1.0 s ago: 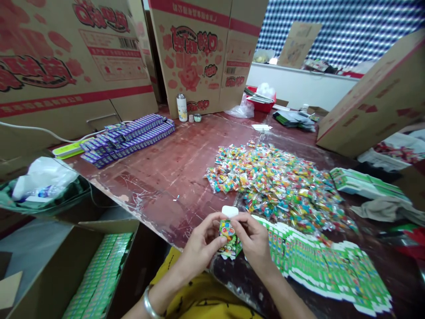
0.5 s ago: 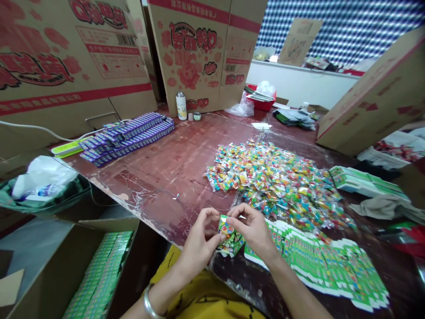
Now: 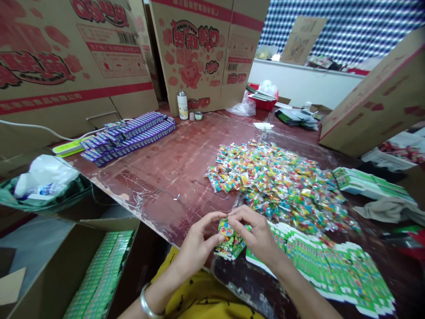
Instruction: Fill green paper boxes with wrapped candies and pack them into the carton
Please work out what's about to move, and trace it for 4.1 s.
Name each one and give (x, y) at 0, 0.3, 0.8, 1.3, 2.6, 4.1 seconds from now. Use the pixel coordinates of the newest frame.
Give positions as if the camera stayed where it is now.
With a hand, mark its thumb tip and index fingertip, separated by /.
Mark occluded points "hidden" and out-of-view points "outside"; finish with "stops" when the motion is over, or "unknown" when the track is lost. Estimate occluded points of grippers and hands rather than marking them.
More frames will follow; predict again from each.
green paper candy box: (226, 231) (196, 201) (170, 183) stops
green paper candy box: (232, 248) (232, 248) (232, 248) (241, 241) (234, 237) (219, 237)
left hand: (226, 238)/(229, 218) (197, 201)/(202, 191) (209, 204)/(205, 187) (239, 252)/(236, 231) (229, 231)/(223, 210) (219, 226)/(214, 221)
right hand: (232, 220)/(230, 227) (250, 211)/(246, 200) (253, 221)/(250, 222) (241, 225)/(244, 230) (238, 229)/(241, 214) (252, 202)/(247, 200)

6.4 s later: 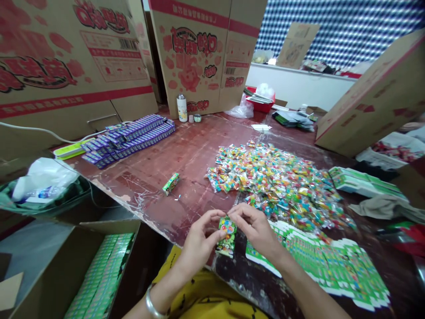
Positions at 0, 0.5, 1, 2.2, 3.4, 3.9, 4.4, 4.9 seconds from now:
green paper candy box: (226, 235) (208, 210) (176, 179) (175, 184) stops
green paper candy box: (255, 238) (255, 238) (255, 238) (245, 226) (234, 242) (231, 243) (233, 244) (232, 232)
left hand: (226, 231)/(225, 214) (207, 209)/(204, 208) (177, 182)/(170, 179) (254, 244)/(252, 218) (236, 242)/(234, 225) (232, 241)/(226, 217) (232, 243)/(233, 217) (233, 218)/(225, 211)
right hand: (230, 223)/(230, 220) (224, 239)/(229, 200) (265, 227)/(265, 209) (259, 226)/(248, 213) (240, 225)/(241, 231) (236, 226)/(238, 225) (239, 219)/(242, 228) (237, 249)/(230, 204)

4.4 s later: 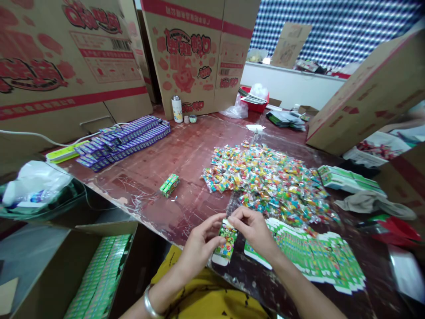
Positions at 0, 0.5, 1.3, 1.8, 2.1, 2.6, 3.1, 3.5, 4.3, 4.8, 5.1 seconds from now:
green paper candy box: (226, 241) (225, 231) (224, 203) (228, 198) (229, 201) (231, 199) (234, 205) (231, 203) (232, 203) (221, 201) (175, 179)
left hand: (225, 240)/(226, 217) (226, 217)/(219, 211) (223, 206)/(224, 202) (228, 205)/(229, 200) (227, 207)/(229, 200) (228, 203)/(229, 190) (234, 206)/(234, 195) (232, 202)/(231, 192) (232, 203)/(232, 188) (221, 196)/(217, 191) (179, 183)/(175, 183)
right hand: (231, 218)/(234, 226) (230, 245)/(223, 204) (242, 180)/(247, 183) (232, 186)/(234, 190) (234, 188)/(233, 192) (239, 185)/(231, 187) (238, 194)/(237, 198) (237, 192)/(235, 195) (235, 189)/(237, 195) (222, 213)/(225, 185) (247, 205)/(246, 189)

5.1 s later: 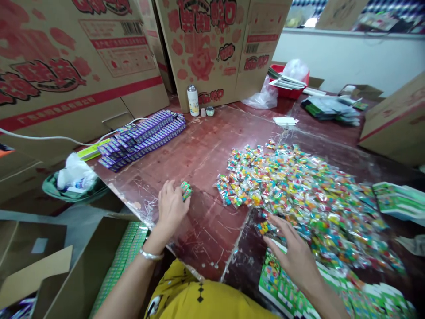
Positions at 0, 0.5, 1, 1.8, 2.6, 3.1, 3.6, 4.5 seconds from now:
green paper candy box: (270, 273) (270, 273) (257, 259) (238, 241) (241, 234) (226, 227) (240, 245) (239, 245)
fanned row of flat green boxes: (335, 295) (350, 302) (337, 297) (323, 292) (325, 296) (326, 294) stops
left hand: (190, 196)/(186, 195) (260, 275)/(268, 244) (258, 287)/(276, 269) (235, 257)/(238, 230) (243, 248)/(240, 220) (226, 231)/(232, 219) (239, 248)/(248, 239) (239, 241)/(241, 225)
right hand: (269, 238)/(269, 217) (296, 280)/(306, 258) (270, 271)/(290, 252) (245, 228)/(247, 223) (246, 231)/(248, 214) (256, 239)/(256, 222) (244, 252)/(244, 247) (245, 228)/(245, 233)

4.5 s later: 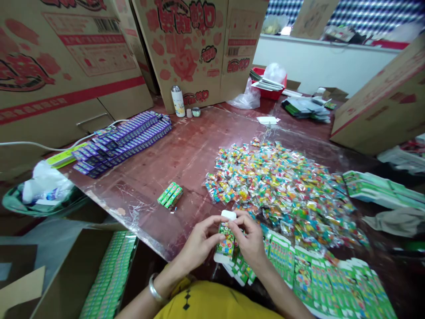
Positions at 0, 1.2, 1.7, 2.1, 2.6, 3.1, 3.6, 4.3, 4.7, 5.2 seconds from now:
green paper candy box: (226, 239) (220, 228) (221, 215) (228, 219) (231, 227) (229, 228) (228, 229) (197, 205) (180, 198) (180, 198)
wrapped orange candy: hidden (250, 195) (239, 195) (234, 206) hidden hidden hidden hidden hidden hidden
left hand: (227, 236)/(228, 220) (215, 221)/(207, 218) (220, 226)/(220, 219) (230, 226)/(232, 217) (234, 229)/(232, 214) (229, 228)/(224, 211) (228, 227)/(227, 211) (200, 208)/(198, 205) (211, 219)/(203, 204) (234, 259)/(230, 229)
right hand: (232, 222)/(233, 227) (248, 194)/(248, 189) (248, 188)/(249, 191) (234, 201)/(233, 206) (235, 215)/(235, 217) (230, 213)/(234, 215) (230, 214)/(229, 217) (225, 235)/(231, 200) (263, 235)/(259, 230) (243, 222)/(243, 221)

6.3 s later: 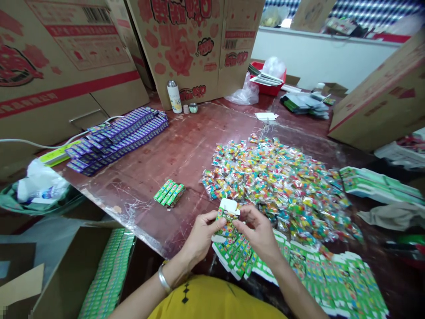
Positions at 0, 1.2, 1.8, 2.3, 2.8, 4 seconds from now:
green paper candy box: (226, 222) (224, 234) (221, 235) (218, 235) (208, 209) (223, 223)
left hand: (228, 221)/(231, 217) (226, 226)/(218, 214) (226, 231)/(220, 212) (221, 228)/(218, 219) (207, 217)/(204, 206) (224, 225)/(223, 210)
right hand: (234, 220)/(239, 215) (231, 215)/(231, 213) (226, 212)/(230, 218) (228, 212)/(225, 212) (239, 189)/(238, 190) (228, 212)/(228, 215)

